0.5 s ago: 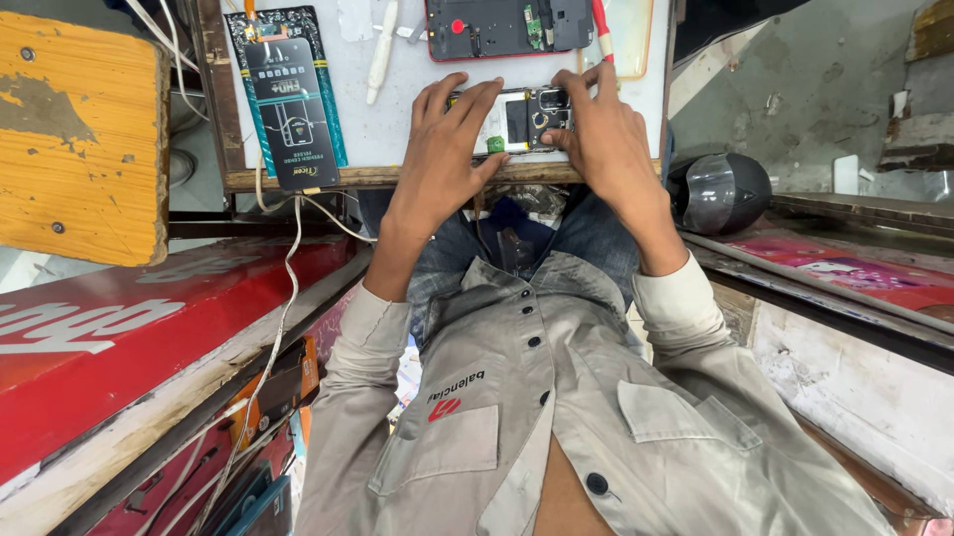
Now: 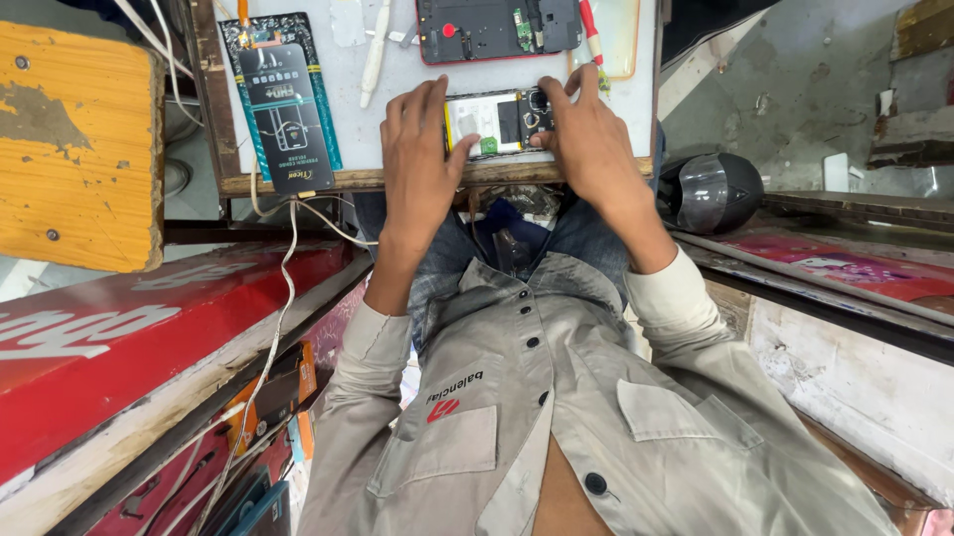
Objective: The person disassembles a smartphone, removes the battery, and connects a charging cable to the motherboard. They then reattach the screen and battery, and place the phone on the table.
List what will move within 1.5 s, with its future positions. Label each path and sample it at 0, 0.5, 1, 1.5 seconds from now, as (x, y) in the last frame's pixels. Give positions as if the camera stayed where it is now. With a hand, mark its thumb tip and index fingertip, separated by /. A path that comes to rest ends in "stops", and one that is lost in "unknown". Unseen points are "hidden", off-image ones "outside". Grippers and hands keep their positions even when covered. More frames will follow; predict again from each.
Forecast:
silver smartphone frame with camera cutouts: (505, 121) (508, 120) (512, 111) (561, 58)
left hand: (480, 140)/(447, 77) (469, 120)/(467, 87) (465, 118)/(469, 106) (473, 56)/outside
right hand: (534, 138)/(547, 84) (533, 133)/(552, 80) (549, 132)/(562, 99) (595, 91)/(615, 83)

